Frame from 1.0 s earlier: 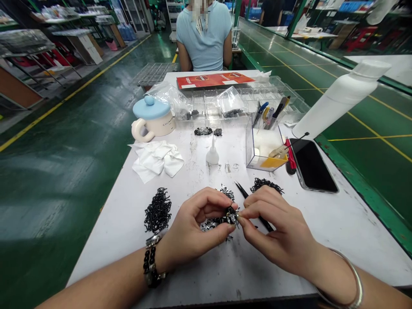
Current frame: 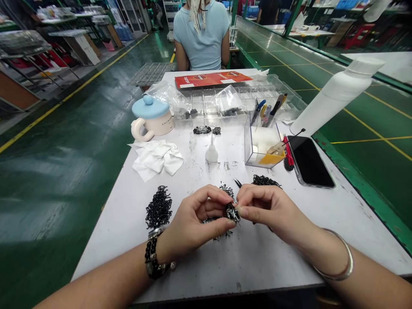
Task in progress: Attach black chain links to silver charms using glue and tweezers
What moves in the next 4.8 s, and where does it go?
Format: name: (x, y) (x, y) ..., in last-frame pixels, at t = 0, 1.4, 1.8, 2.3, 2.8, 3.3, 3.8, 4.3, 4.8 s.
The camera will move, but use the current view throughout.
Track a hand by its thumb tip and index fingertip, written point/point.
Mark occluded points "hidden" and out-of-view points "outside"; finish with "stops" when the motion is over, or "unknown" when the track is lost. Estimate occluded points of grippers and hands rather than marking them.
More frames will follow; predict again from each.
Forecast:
silver charm with black chain links: (233, 214) (227, 210) (228, 210) (230, 210) (231, 208) (229, 207) (229, 206) (232, 218) (233, 225)
left hand: (233, 226)/(231, 206) (229, 223)/(226, 204) (230, 224)/(227, 204) (234, 223)/(226, 203) (235, 223)/(224, 205) (236, 224)/(224, 205) (233, 220)/(223, 203) (232, 233)/(231, 210) (233, 242)/(235, 215)
right hand: (237, 212)/(240, 214) (236, 214)/(235, 211) (241, 216)/(233, 214) (240, 215)/(237, 215) (234, 207)/(236, 211) (233, 207)/(236, 211) (234, 207)/(236, 207) (237, 220)/(241, 221) (238, 232)/(239, 228)

